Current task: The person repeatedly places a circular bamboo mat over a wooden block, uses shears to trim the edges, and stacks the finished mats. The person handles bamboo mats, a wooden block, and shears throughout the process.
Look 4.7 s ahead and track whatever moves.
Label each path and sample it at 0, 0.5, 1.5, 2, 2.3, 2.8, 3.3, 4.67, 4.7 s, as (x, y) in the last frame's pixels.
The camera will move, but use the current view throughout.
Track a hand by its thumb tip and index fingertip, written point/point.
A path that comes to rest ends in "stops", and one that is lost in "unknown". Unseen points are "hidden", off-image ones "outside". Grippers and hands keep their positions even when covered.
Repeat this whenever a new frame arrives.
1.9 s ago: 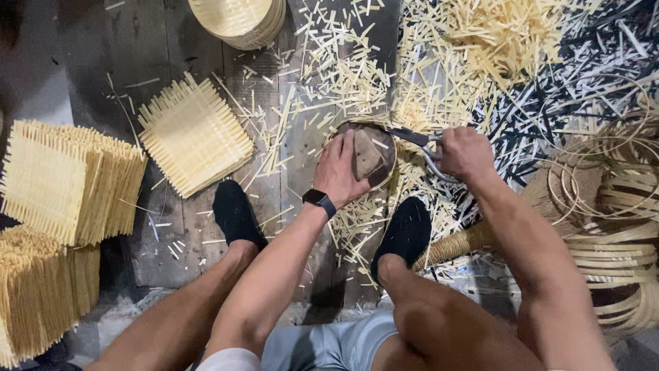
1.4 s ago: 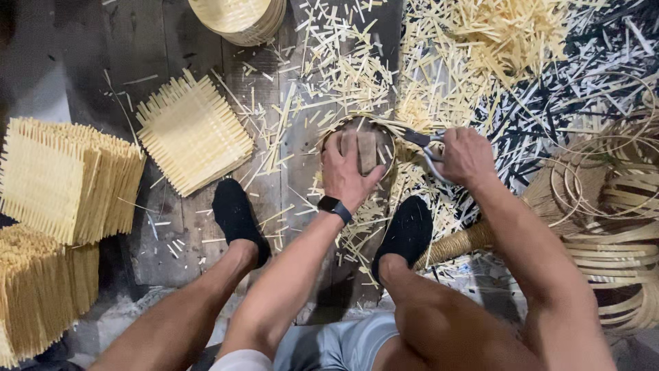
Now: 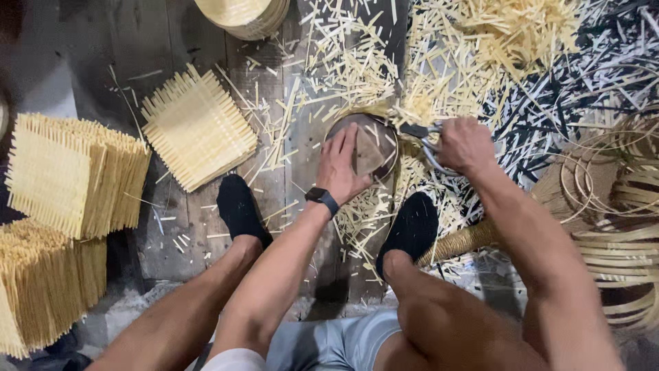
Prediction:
large metal shears: (424, 136) (427, 140) (480, 121) (474, 117) stops
round wooden block with handle: (364, 147) (363, 151) (366, 159) (374, 167) (372, 162) (373, 155) (368, 150) (442, 148) (452, 149)
round woven bamboo tray: (362, 149) (362, 152) (366, 159) (374, 165) (372, 162) (375, 159) (367, 153) (343, 152) (341, 151)
left hand: (369, 178)/(353, 122) (378, 178)/(355, 121) (353, 130)/(341, 111) (371, 134)/(367, 127) (340, 156)/(335, 160) (341, 164)/(346, 169) (345, 172)/(347, 174) (318, 120)/(314, 136) (315, 119)/(311, 137)
right hand: (429, 143)/(454, 144) (431, 144)/(452, 140) (468, 150)/(509, 135) (398, 151)/(402, 151) (405, 173)/(405, 176) (405, 173)/(403, 181) (404, 162)/(405, 163) (450, 157)/(464, 144) (450, 155)/(474, 142)

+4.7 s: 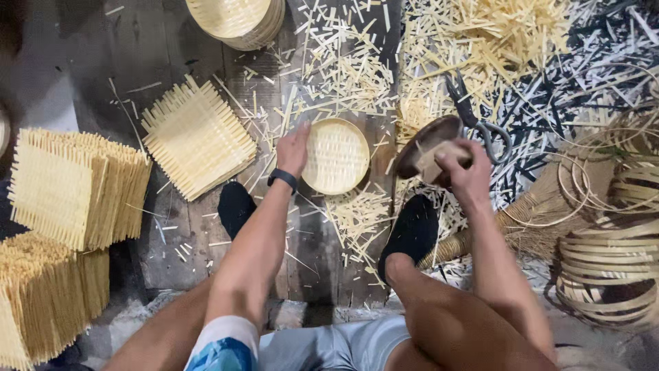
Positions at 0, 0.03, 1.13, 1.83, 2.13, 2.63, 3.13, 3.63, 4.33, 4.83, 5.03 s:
round wooden block with handle: (431, 150) (441, 150) (442, 156) (349, 146) (344, 142) (344, 142) hidden hidden hidden hidden hidden
round woven bamboo tray: (335, 157) (333, 156) outside (225, 6) stops
woven bamboo mat: (199, 139) (199, 139) (199, 139) (199, 139) (196, 133) (185, 126) (338, 149) (339, 144) stops
thin bamboo hoop: hidden hidden hidden hidden hidden hidden hidden hidden hidden (466, 254) (429, 285)
left hand: (308, 126)/(306, 141) (306, 125)/(303, 143) (238, 46)/(244, 33) (319, 146)/(314, 133) (221, 158)/(209, 136) (204, 153)/(202, 144) (330, 188)/(341, 176) (301, 150)/(299, 142) (272, 134)/(259, 125) (448, 152)/(457, 148) (399, 125)/(426, 194)
right hand: (439, 159)/(454, 145) (440, 157)/(463, 143) (424, 168)/(460, 142) (372, 148)/(369, 149) (381, 165)/(378, 177) (392, 172)/(386, 181) (378, 143)/(374, 141) (368, 146)/(374, 136) (562, 202)/(575, 219) (477, 197)/(485, 185) (401, 223)/(396, 207)

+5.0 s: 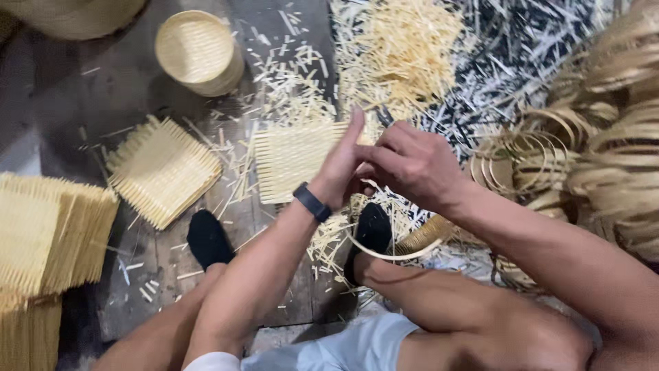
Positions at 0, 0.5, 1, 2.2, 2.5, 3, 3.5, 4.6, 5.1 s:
thin bamboo hoop: (394, 218) (343, 174) (330, 178) (302, 163) (303, 164) (307, 165) (306, 168) (304, 160) (306, 166)
left hand: (354, 111)/(380, 160) (292, 135)/(319, 147) (297, 131)/(289, 154) (270, 161)/(266, 159) (269, 160)/(265, 160) (272, 165)/(266, 163) (300, 133)/(299, 129) (296, 126)/(298, 128) (302, 130)/(296, 127)
right hand: (367, 171)/(362, 155) (346, 138)/(359, 110) (362, 127)/(372, 159) (333, 154)/(338, 150) (334, 155)/(338, 152) (337, 159)/(339, 154) (305, 194)/(310, 205) (315, 154)/(320, 149) (313, 123)/(314, 131)

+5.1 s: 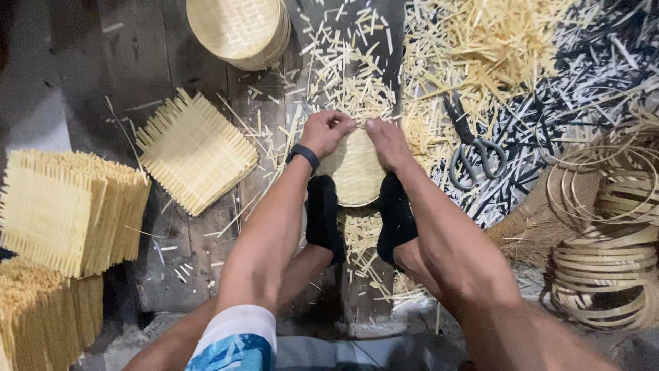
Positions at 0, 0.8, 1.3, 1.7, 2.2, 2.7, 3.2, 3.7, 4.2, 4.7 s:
large metal shears: (467, 139) (467, 139) (467, 139) (467, 139) (467, 139) (461, 171) (429, 173) (430, 169) (416, 162) (416, 167)
woven bamboo mat: (355, 165) (365, 168) (357, 175) (352, 181) (358, 175) (362, 171) (367, 176) (370, 179) stops
left hand: (355, 123)/(348, 118) (336, 139)/(320, 126) (355, 203)/(363, 194) (304, 202)/(305, 193) (346, 179)/(329, 159) (374, 196)/(341, 155) (382, 197)/(353, 156) (370, 208)/(367, 158) (378, 204)/(360, 154) (374, 203)/(363, 155)
right hand: (370, 119)/(369, 125) (371, 100)/(380, 102) (460, 193)/(467, 179) (331, 200)/(335, 157) (363, 176)/(367, 148) (454, 200)/(460, 188) (434, 179)/(448, 176) (430, 177)/(451, 171) (427, 175)/(447, 163) (422, 176)/(444, 169)

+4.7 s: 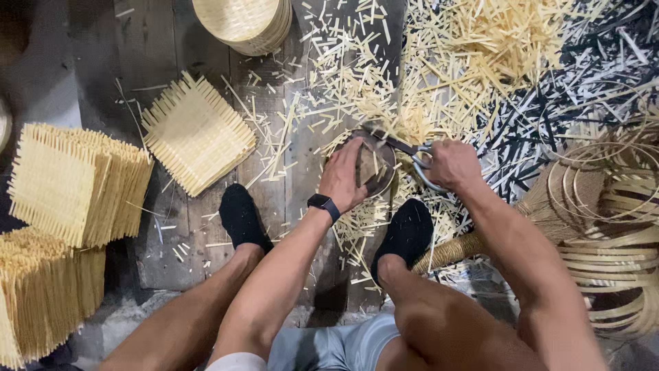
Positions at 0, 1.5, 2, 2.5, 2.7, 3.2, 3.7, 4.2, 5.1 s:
large metal shears: (414, 153) (420, 148) (414, 145) (407, 148) (430, 145) (461, 133) stops
round wooden block with handle: (364, 163) (353, 153) (356, 157) (361, 165) (360, 165) (371, 176) (370, 173) (369, 165) (379, 169)
left hand: (366, 185)/(357, 137) (368, 183)/(333, 135) (364, 185)/(349, 137) (354, 190)/(371, 148) (353, 185)/(366, 143) (371, 141)/(369, 137) (339, 162)/(333, 164) (333, 164)/(335, 166) (363, 165)/(360, 149)
right hand: (420, 162)/(443, 156) (422, 160)/(442, 153) (417, 158)/(442, 149) (417, 162)/(440, 150) (436, 158)/(453, 162) (399, 166)/(403, 164) (399, 177)/(401, 182) (398, 177)/(396, 182) (368, 185)/(388, 160)

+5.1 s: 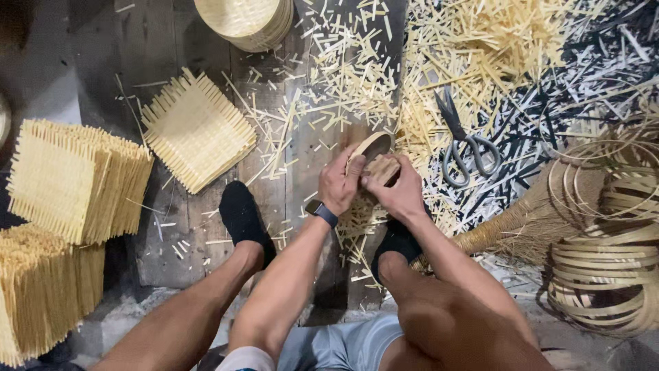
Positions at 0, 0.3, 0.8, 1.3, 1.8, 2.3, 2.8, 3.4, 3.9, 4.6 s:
round wooden block with handle: (378, 165) (424, 162) (460, 166) (460, 164) (450, 156) (344, 151) (342, 151) hidden hidden hidden
woven bamboo mat: (368, 156) (341, 159) (331, 137) outside stops
woven bamboo mat: (199, 131) (199, 131) (199, 131) (199, 131) (199, 131) (199, 131) (174, 113) (350, 149) (340, 149) (335, 145)
left hand: (362, 160)/(358, 145) (316, 129)/(319, 138) (345, 177)/(350, 158) (244, 37)/(250, 23) (272, 62)/(273, 31) (282, 138)/(273, 126) (167, 121)/(162, 117) (325, 179)/(315, 157) (308, 160)/(301, 152) (256, 121)/(239, 110)
right hand: (366, 181)/(387, 156) (449, 155)/(452, 137) (443, 169)/(481, 151) (441, 169)/(479, 151) (445, 152)/(473, 142) (376, 153)/(373, 161) (391, 171)/(385, 178) (374, 156)/(379, 146) (393, 146)/(413, 134) (650, 107)/(658, 107)

